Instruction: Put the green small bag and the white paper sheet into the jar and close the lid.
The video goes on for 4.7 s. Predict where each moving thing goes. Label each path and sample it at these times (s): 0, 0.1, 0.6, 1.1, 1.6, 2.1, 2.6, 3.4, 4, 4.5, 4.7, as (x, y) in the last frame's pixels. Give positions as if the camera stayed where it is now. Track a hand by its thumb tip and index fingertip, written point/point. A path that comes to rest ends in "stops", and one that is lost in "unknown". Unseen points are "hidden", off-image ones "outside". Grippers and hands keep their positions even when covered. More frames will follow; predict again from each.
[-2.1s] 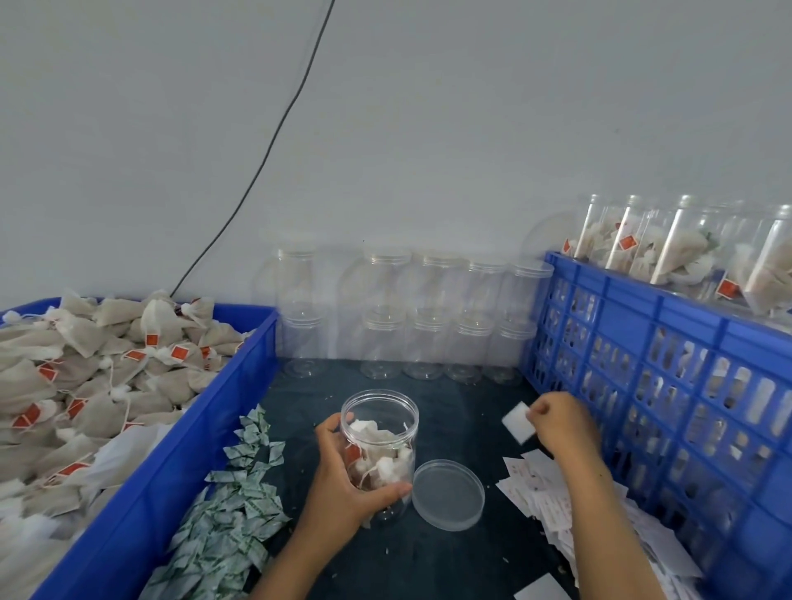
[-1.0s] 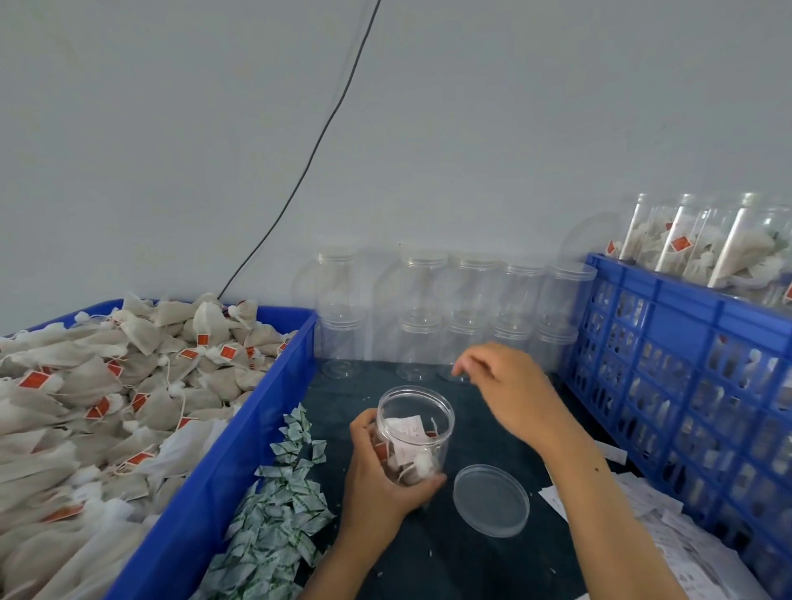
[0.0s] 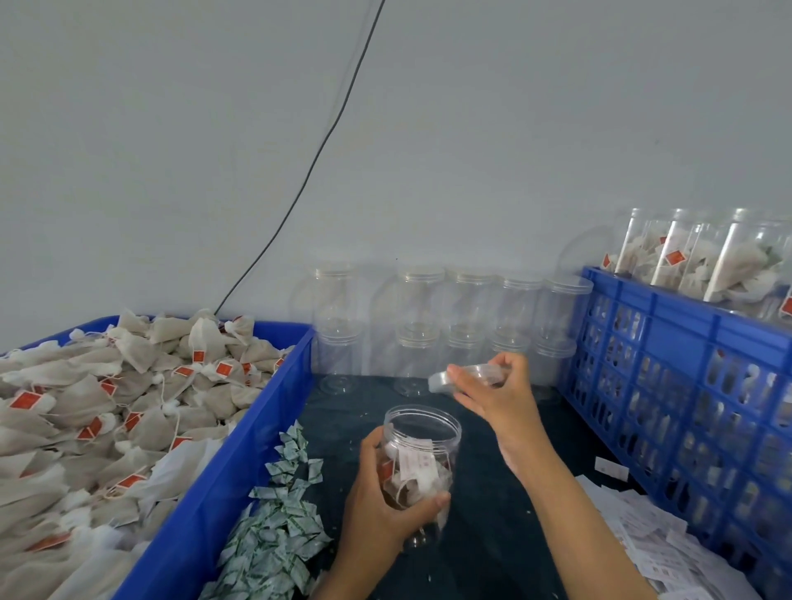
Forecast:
clear plastic jar: (418, 474) (424, 476) (420, 479) (411, 489) (408, 473) (402, 463) (405, 466) (419, 477) (420, 463) (412, 404) (457, 392)
clear round jar lid: (468, 377) (447, 380) (414, 406) (412, 413) (402, 412) (402, 406) (404, 411) (412, 409) (414, 396) (410, 342) (473, 321)
white paper slip: (417, 459) (422, 466) (419, 456) (413, 453) (407, 450) hidden hidden (434, 444) hidden hidden hidden
left hand: (452, 504)/(405, 426) (453, 506)/(410, 428) (433, 481)/(423, 431) (395, 447)/(454, 463) (437, 477)/(403, 432) (443, 471)/(389, 421) (448, 470)/(392, 431) (443, 485)/(412, 437) (444, 478)/(412, 413) (439, 406)/(385, 368) (490, 404)/(431, 349)
right hand: (442, 371)/(478, 359) (434, 379)/(461, 368) (423, 399)/(439, 405) (441, 406)/(432, 408) (397, 417)/(397, 393) (382, 398)/(405, 371) (389, 401)/(411, 382) (397, 421)/(405, 371) (383, 416)/(405, 360) (419, 402)/(446, 362) (443, 384)/(464, 350)

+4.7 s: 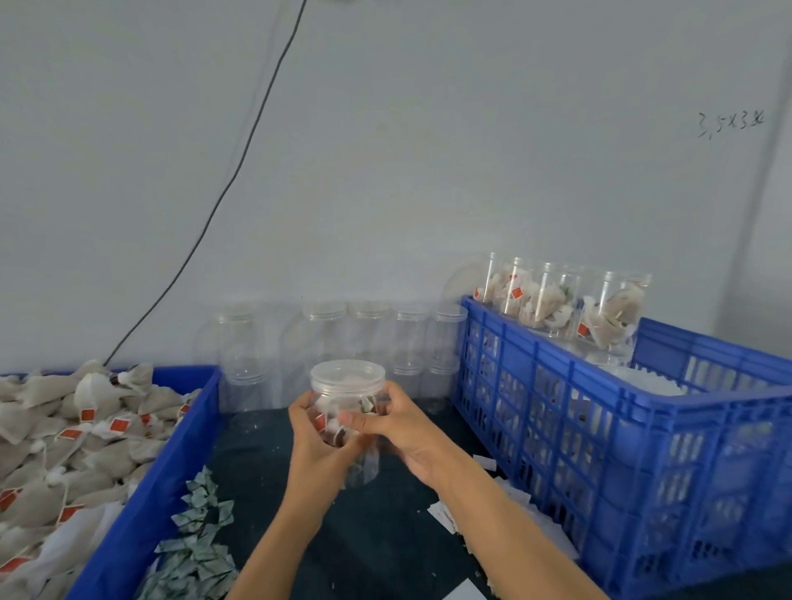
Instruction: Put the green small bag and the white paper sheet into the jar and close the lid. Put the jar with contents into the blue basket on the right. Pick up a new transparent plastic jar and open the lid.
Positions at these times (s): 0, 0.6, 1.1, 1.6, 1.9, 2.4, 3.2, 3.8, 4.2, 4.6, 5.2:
clear plastic jar: (348, 424) (538, 304) (644, 311) (666, 342) (653, 383) (643, 381) hidden hidden hidden hidden hidden
clear round jar lid: (348, 375) (542, 260) (646, 270) (677, 305) hidden hidden hidden hidden hidden hidden hidden
clear plastic jar: (324, 339) (324, 339) (324, 339) (324, 339) (324, 339) (324, 339) (324, 339) (323, 338) (314, 329) (326, 376) (343, 512)
clear round jar lid: (323, 310) (323, 310) (323, 310) (323, 310) (323, 310) (323, 310) (323, 310) (323, 309) (313, 303) (342, 335) (345, 455)
left hand: (375, 431)/(326, 390) (548, 333)/(499, 275) (603, 349)/(605, 301) (622, 348)/(634, 293) (615, 362)/(636, 349) (605, 356)/(627, 349) (325, 391)/(335, 374) (337, 357)/(299, 334) (334, 354)/(298, 329) (357, 414)/(303, 374) (367, 567)/(339, 499)
right hand: (334, 421)/(355, 387) (512, 294)/(550, 260) (609, 303)/(671, 267) (630, 323)/(701, 298) (616, 365)/(669, 337) (613, 348)/(633, 360) (404, 358)/(395, 359) (333, 356)/(345, 334) (330, 344)/(335, 320) (340, 332)/(352, 316) (317, 459)/(313, 438)

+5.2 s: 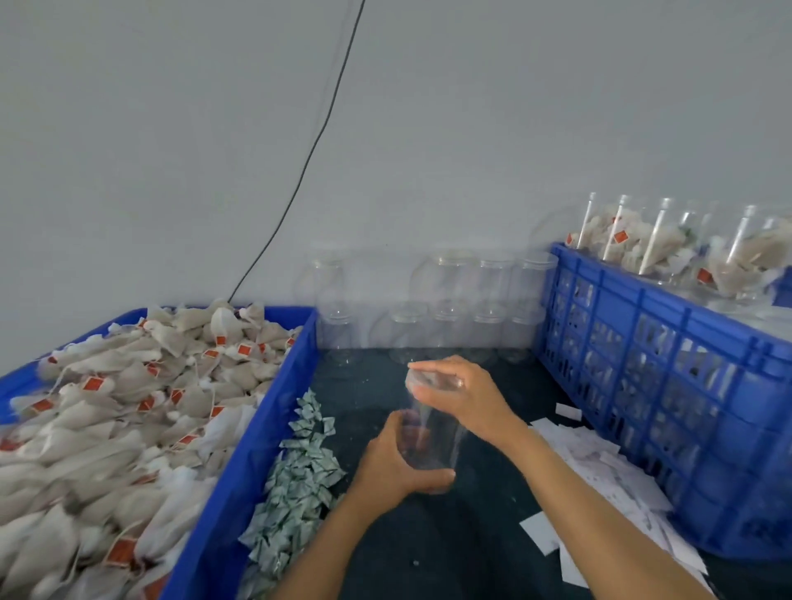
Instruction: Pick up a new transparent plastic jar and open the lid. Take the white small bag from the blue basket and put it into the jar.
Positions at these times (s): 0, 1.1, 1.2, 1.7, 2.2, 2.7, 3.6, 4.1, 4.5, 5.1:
clear plastic jar: (432, 433) (424, 417) (429, 430) (397, 415) (397, 419) (401, 409) stops
clear round jar lid: (436, 382) (440, 377) (463, 365) (465, 415) (463, 421) stops
bunch of white tea bags: hidden hidden hidden hidden hidden hidden hidden hidden (243, 354) (225, 345)
left hand: (454, 481)/(427, 424) (436, 461)/(413, 405) (429, 454)/(426, 422) (424, 450)/(385, 404) (418, 459)/(381, 404) (389, 413)/(363, 387) (200, 408)/(208, 399) (200, 388)/(196, 361) (215, 401)/(213, 385) (208, 353)/(198, 359)
right hand: (409, 386)/(404, 368) (441, 387)/(454, 356) (472, 376)/(459, 358) (483, 431)/(449, 367) (446, 449)/(421, 390) (452, 412)/(432, 381) (273, 365)/(249, 356) (247, 350)/(238, 344) (244, 359)/(240, 338) (221, 328)/(220, 334)

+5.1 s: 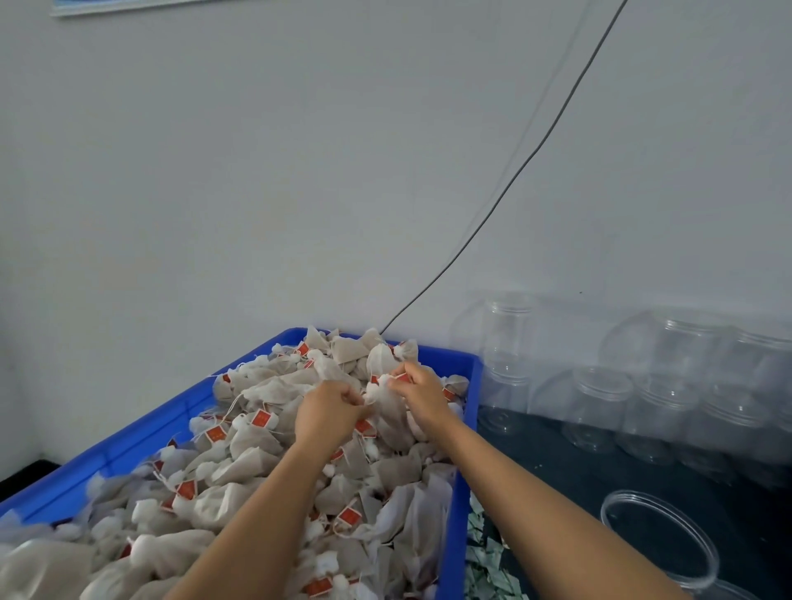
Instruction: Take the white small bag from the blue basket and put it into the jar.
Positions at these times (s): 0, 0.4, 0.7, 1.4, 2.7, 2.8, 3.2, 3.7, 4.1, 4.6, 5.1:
bunch of white tea bags: (391, 396) (413, 397) (440, 386) (421, 417) (421, 421) (420, 421) (426, 413) (433, 402) (457, 389) (540, 391) (762, 450)
white tea bag with red tag: hidden hidden hidden hidden hidden hidden hidden hidden hidden (462, 387) (675, 471)
left hand: (372, 402)/(362, 409) (396, 412)/(396, 395) (420, 469)/(410, 456) (349, 414)/(349, 432) (329, 458)/(328, 460) (330, 445)/(336, 443) (345, 426)/(340, 414) (338, 427)/(331, 437) (352, 477)/(332, 457) (464, 365)/(446, 374) (667, 450)/(634, 449)
right hand: (389, 375)/(388, 381) (398, 381)/(418, 370) (430, 362)/(452, 353) (403, 399)/(411, 385) (414, 400)/(416, 390) (415, 399)/(417, 389) (420, 392)/(421, 383) (424, 381)/(425, 369) (451, 364)/(451, 354) (532, 362)/(537, 352) (756, 408)/(766, 399)

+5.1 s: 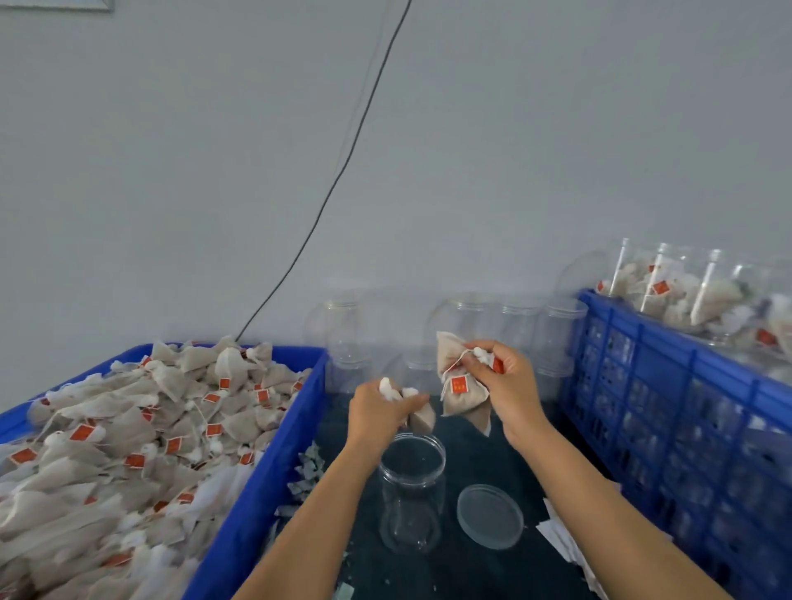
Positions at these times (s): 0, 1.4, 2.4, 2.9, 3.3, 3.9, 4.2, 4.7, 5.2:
bunch of white tea bags: (463, 380) (457, 430) (425, 424) (448, 403) (446, 404) (441, 411) (431, 417) (407, 450) (410, 465)
white tea bag with red tag: (407, 403) (408, 519) stops
left hand: (425, 394)/(403, 397) (437, 416)/(448, 387) (436, 434)/(420, 403) (395, 429)/(403, 429) (428, 444)/(414, 469) (422, 454)/(437, 466) (420, 441)/(424, 457) (353, 416)/(376, 425) (342, 410)/(362, 418)
right hand: (461, 353)/(463, 345) (446, 403)/(435, 385) (438, 383)/(431, 376) (468, 373)/(462, 369) (465, 373)/(457, 370) (454, 376)/(445, 378) (441, 384)/(432, 382) (404, 448)/(408, 443) (398, 437)/(399, 436)

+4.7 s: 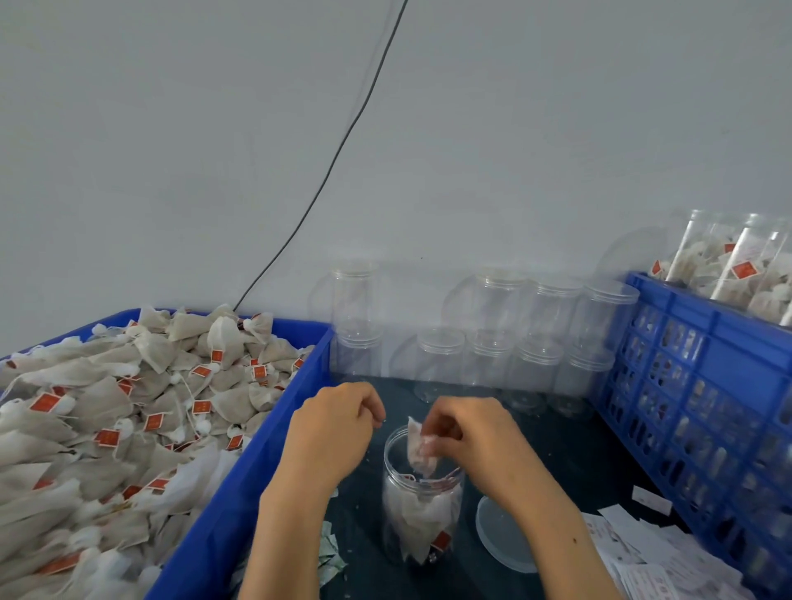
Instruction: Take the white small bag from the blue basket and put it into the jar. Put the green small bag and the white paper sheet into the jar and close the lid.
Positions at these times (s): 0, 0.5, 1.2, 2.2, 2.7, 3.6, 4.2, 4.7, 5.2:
bunch of white tea bags: (421, 448) (423, 465) (422, 467) (422, 467) (422, 467) (420, 469) (420, 469) (421, 467) (420, 498)
small green packet: hidden hidden hidden (334, 450) (445, 427) hidden hidden hidden hidden
white paper slip: hidden hidden hidden hidden hidden hidden (599, 532) (523, 424) (413, 460)
left hand: (358, 403)/(386, 416) (345, 396)/(369, 406) (317, 465)/(321, 447) (336, 442)/(329, 447) (452, 427)/(433, 420) (464, 530)/(386, 441) (462, 539)/(399, 459) stops
right hand: (417, 446)/(423, 440) (411, 431)/(412, 430) (458, 381)/(438, 399) (485, 387)/(463, 403) (496, 383)/(475, 400) (607, 498)/(589, 496) (586, 528)/(590, 527) (521, 415)/(527, 398) (409, 464)/(408, 462)

